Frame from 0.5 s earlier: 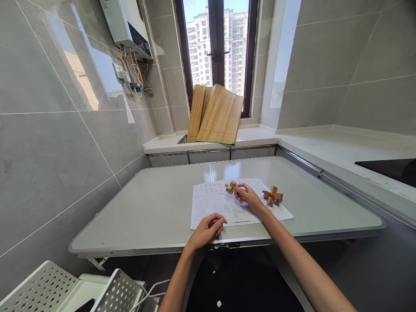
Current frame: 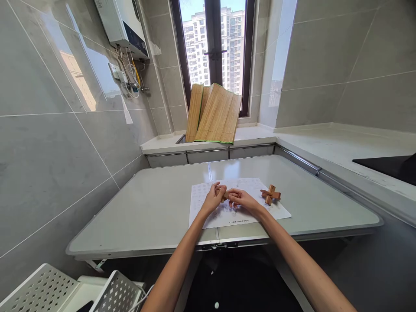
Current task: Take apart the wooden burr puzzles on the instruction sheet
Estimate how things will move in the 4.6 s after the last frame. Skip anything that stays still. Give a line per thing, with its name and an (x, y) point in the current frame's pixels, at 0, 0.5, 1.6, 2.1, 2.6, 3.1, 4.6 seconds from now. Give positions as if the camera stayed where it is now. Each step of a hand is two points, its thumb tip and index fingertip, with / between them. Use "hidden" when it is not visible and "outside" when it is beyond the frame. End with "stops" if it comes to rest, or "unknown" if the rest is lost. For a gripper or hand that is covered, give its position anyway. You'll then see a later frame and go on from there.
left hand: (225, 185)/(221, 183) (229, 193)/(224, 187) (230, 197)/(225, 185) (231, 198)/(228, 188) (228, 196)/(228, 188) (230, 199)/(226, 186) (233, 201)/(225, 188)

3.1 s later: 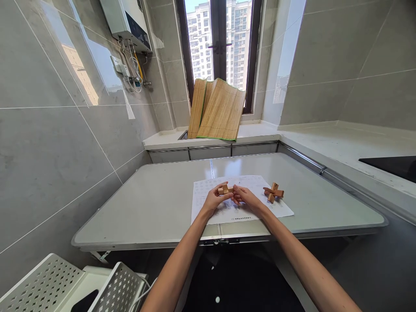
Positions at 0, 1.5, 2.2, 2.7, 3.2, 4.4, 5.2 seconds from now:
right hand: (233, 186)/(231, 195) (228, 199)/(226, 194) (231, 188)/(227, 192) (231, 189)/(229, 193) (231, 189)/(230, 192) (233, 197)/(231, 194) (229, 192)/(231, 195)

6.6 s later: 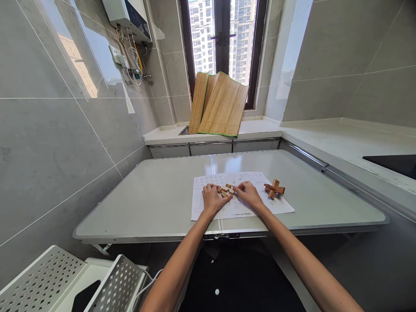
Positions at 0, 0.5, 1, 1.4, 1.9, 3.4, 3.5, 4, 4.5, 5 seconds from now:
small light wooden burr puzzle: (226, 191) (225, 191) (226, 193) (220, 189) (205, 185) (199, 188) stops
dark brown wooden cross puzzle: (274, 189) (274, 189) (274, 189) (274, 189) (274, 189) (274, 189) (276, 189) (273, 185) (239, 181) (231, 189)
left hand: (232, 196)/(221, 190) (234, 197)/(224, 188) (233, 197)/(227, 189) (227, 193)/(220, 185) (210, 187)/(201, 182) (219, 188)/(220, 184) (219, 188)/(221, 184) (220, 188)/(221, 185) (226, 187)/(225, 184) (237, 196)/(231, 182)
right hand: (235, 186)/(238, 191) (233, 189)/(233, 195) (233, 190)/(233, 197) (233, 188)/(233, 196) (232, 189)/(233, 196) (268, 175)/(256, 181) (269, 177)/(257, 181) (252, 176)/(250, 175) (238, 183)/(237, 190) (232, 194)/(230, 194)

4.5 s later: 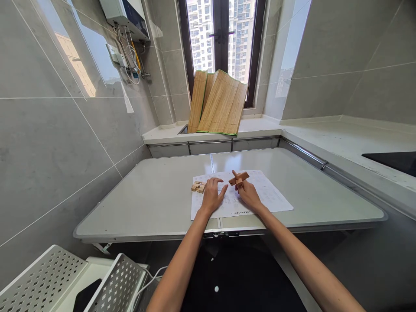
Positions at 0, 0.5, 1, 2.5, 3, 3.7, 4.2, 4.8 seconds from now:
dark brown wooden cross puzzle: (239, 179) (230, 187) (225, 185) (228, 186) (228, 186) (223, 180) (227, 183) (228, 185)
left hand: (225, 186)/(225, 182) (236, 195)/(230, 181) (234, 190)/(224, 179) (238, 198)/(225, 175) (237, 193)/(225, 177) (230, 186)/(221, 175) (236, 194)/(226, 175) (238, 196)/(226, 176)
right hand: (237, 182)/(236, 189) (231, 193)/(229, 192) (233, 190)/(227, 184) (233, 182)/(231, 183) (233, 182)/(231, 182) (231, 183)/(229, 189) (234, 183)/(234, 185) (234, 183)/(234, 185)

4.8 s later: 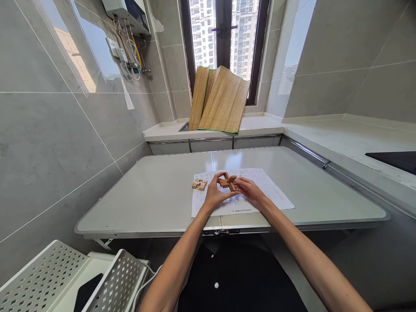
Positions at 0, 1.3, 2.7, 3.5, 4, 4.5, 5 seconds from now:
dark brown wooden cross puzzle: (229, 183) (228, 181) (225, 182) (228, 185) (230, 185) (230, 184) (239, 184)
left hand: (239, 193)/(227, 174) (236, 191)/(224, 172) (233, 188)/(229, 181) (236, 190)/(230, 178) (236, 190)/(230, 178) (233, 188)/(230, 178) (235, 188)/(235, 182)
right hand: (235, 180)/(235, 183) (237, 178)/(233, 176) (234, 186)/(233, 187) (233, 181)/(232, 181) (233, 181)/(232, 183) (233, 181)/(231, 184) (241, 173)/(238, 179)

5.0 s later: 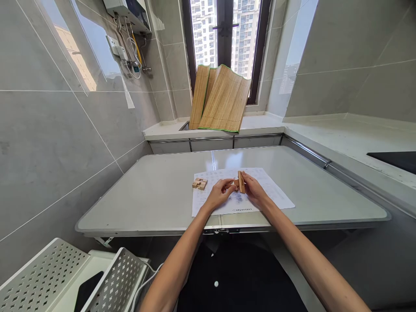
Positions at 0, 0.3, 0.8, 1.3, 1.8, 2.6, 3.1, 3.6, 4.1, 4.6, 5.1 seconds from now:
dark brown wooden cross puzzle: (239, 183) (237, 181) (236, 180) (236, 180) (233, 184) (231, 189) (231, 190) (231, 191) (233, 194) (234, 194) (211, 196)
left hand: (236, 187)/(235, 181) (233, 183)/(230, 186) (233, 183)/(231, 187) (228, 180)/(228, 185) (229, 181)/(227, 188) (225, 184)/(223, 188) (227, 185)/(224, 188) (226, 186)/(222, 184) (232, 189)/(230, 186) (243, 204)/(234, 191) (220, 207)/(213, 193)
right hand: (242, 172)/(238, 178) (239, 175)/(233, 178) (239, 177)/(233, 177) (244, 172)/(238, 173) (239, 180)/(238, 181) (238, 182)/(236, 183) (236, 184)/(234, 184) (235, 184)/(233, 185) (237, 184)/(232, 185) (239, 182)/(236, 182) (236, 183)/(236, 182)

